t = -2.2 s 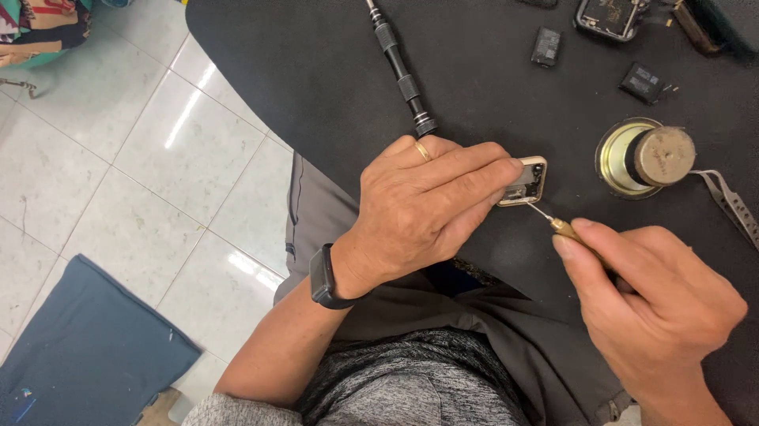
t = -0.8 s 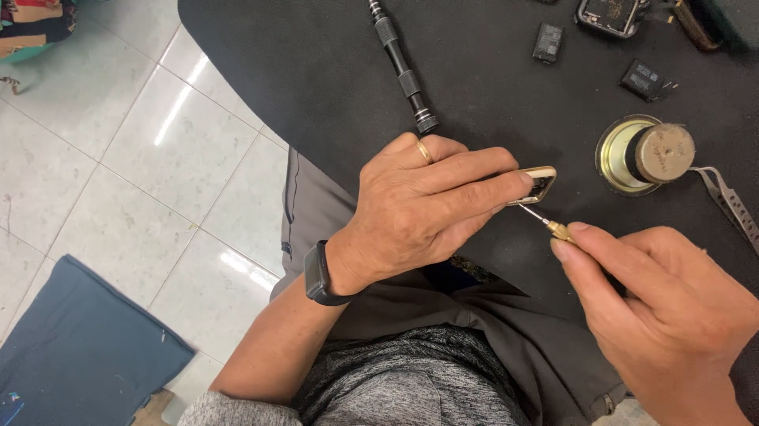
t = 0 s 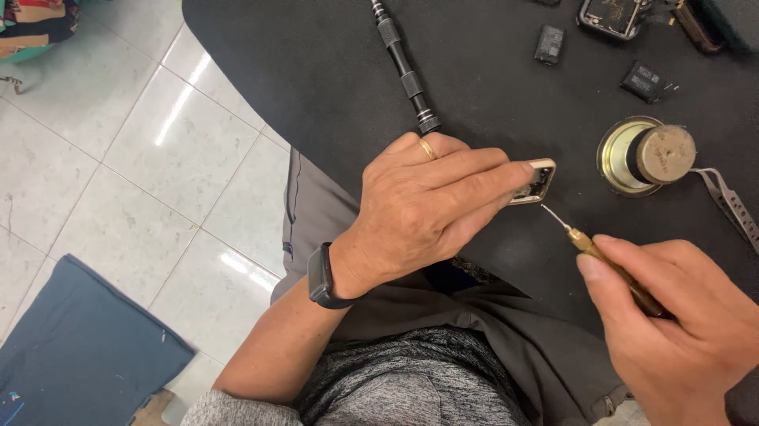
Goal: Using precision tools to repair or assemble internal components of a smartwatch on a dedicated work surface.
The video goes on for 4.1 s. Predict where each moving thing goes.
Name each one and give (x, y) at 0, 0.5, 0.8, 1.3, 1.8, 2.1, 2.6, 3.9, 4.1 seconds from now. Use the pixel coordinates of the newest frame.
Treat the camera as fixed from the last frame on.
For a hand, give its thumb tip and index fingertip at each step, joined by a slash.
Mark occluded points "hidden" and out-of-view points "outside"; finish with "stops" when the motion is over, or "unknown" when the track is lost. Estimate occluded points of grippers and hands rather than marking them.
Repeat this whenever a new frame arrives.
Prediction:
brass precision screwdriver: (608, 267) (597, 261) (597, 259) (600, 261) (593, 257) stops
right hand: (594, 244)/(602, 243) (577, 244)/(586, 240) (576, 239)/(582, 248) (579, 237)/(585, 237) (576, 234)/(581, 235) (576, 228)/(584, 233) (579, 223)/(583, 234) (574, 222)/(579, 238) (580, 227)/(589, 235)

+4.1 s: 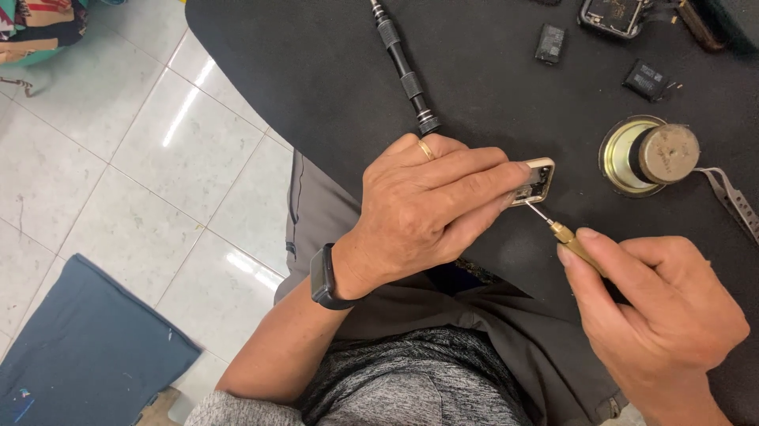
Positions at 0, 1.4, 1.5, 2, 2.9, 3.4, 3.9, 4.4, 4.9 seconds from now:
open gold smartwatch case: (531, 182) (530, 182) (529, 180) (531, 179) (530, 173) (531, 171) (539, 193) (538, 187) (541, 168)
brass precision screwdriver: (591, 259) (589, 263) (596, 264) (592, 259) (632, 250) (642, 255) (650, 256) stops
left hand: (516, 181)/(524, 168) (515, 180)/(521, 166) (514, 176)/(521, 165) (512, 178)/(524, 162) (513, 167)/(524, 158) (531, 198)/(542, 168) (523, 186)/(561, 173) (522, 181)/(556, 174) (559, 198)/(567, 184)
right hand: (578, 227)/(587, 235) (581, 229)/(578, 238) (587, 231)/(587, 240) (575, 227)/(596, 230) (616, 224)/(617, 228) (635, 230)/(631, 235) (634, 235)/(639, 229) (640, 231)/(637, 236) (626, 231)/(635, 233)

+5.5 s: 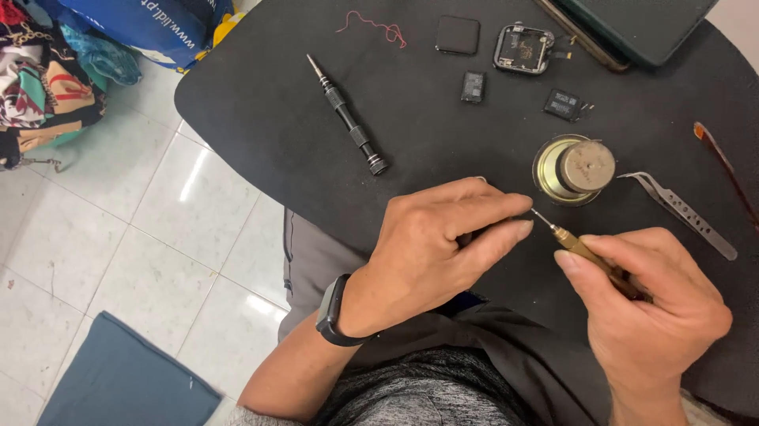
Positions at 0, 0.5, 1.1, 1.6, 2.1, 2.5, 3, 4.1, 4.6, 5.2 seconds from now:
open gold smartwatch case: (478, 180) (478, 180) hidden hidden hidden hidden hidden (470, 201) (482, 199) (482, 199)
brass precision screwdriver: (594, 260) (592, 260) (588, 261) (590, 260) (589, 259) (590, 259) (593, 258) (568, 267) (582, 269) (586, 270)
left hand: (525, 224)/(528, 203) (526, 218)/(532, 205) (525, 211)/(526, 215) (526, 209)/(531, 212) (525, 209)/(529, 209) (522, 207)/(529, 209) (523, 208)/(531, 205) (470, 213)/(471, 184) (504, 216)/(497, 212) (524, 216)/(519, 219)
right hand: (561, 243)/(585, 241) (559, 244)/(583, 242) (555, 244)/(577, 244) (559, 243)/(579, 242) (559, 243)/(578, 241) (563, 242)/(582, 241) (568, 239)/(584, 238) (557, 241)/(560, 244) (565, 245)/(570, 250) (563, 247)/(578, 251)

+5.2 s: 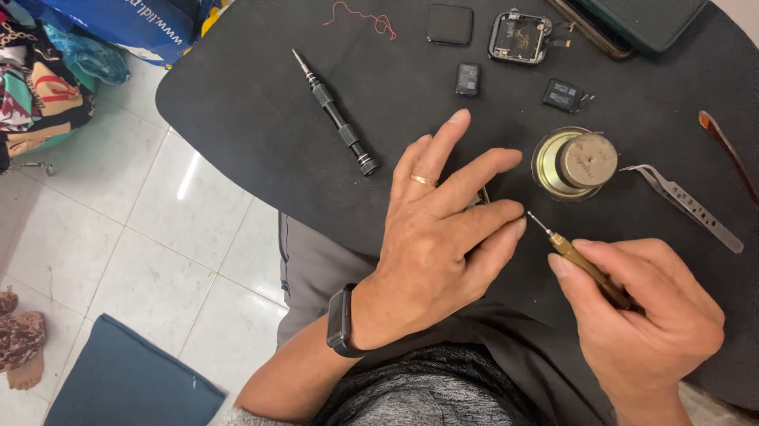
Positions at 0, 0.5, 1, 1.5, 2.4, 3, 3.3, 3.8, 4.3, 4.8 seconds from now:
open gold smartwatch case: (478, 199) (478, 199) (478, 199) (478, 199) (469, 210) (473, 219) stops
brass precision screwdriver: (587, 267) (584, 269) (584, 269) (583, 269) (571, 275) (549, 283) stops
left hand: (521, 215)/(516, 218) (525, 219)/(521, 214) (520, 216)/(523, 215) (521, 216)/(524, 215) (467, 228)/(473, 181) (458, 212)/(476, 207) (464, 221)/(471, 205) (458, 221)/(467, 206) (461, 216)/(465, 203) (461, 213)/(467, 200)
right hand: (562, 243)/(578, 247) (563, 247)/(574, 246) (568, 248)/(574, 245) (567, 249)/(573, 246) (555, 253)/(562, 255) (537, 252)/(539, 264) (535, 254)/(533, 265) (530, 256)/(533, 265) (538, 250)/(534, 264) (538, 252)/(536, 262)

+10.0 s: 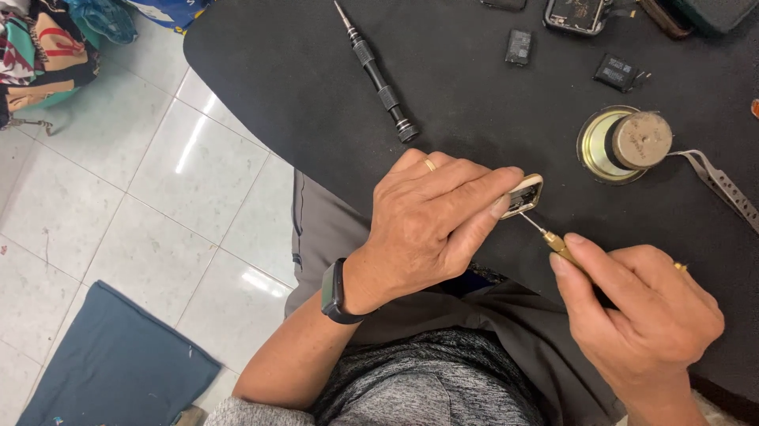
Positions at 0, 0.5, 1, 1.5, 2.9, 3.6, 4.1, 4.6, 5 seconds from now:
right hand: (568, 237)/(568, 242) (564, 237)/(566, 241) (567, 233)/(564, 241) (567, 233)/(565, 241) (566, 233)/(565, 243) (566, 236)/(564, 244) (569, 234)/(566, 246) (567, 236)/(566, 245) (570, 240)/(575, 266)

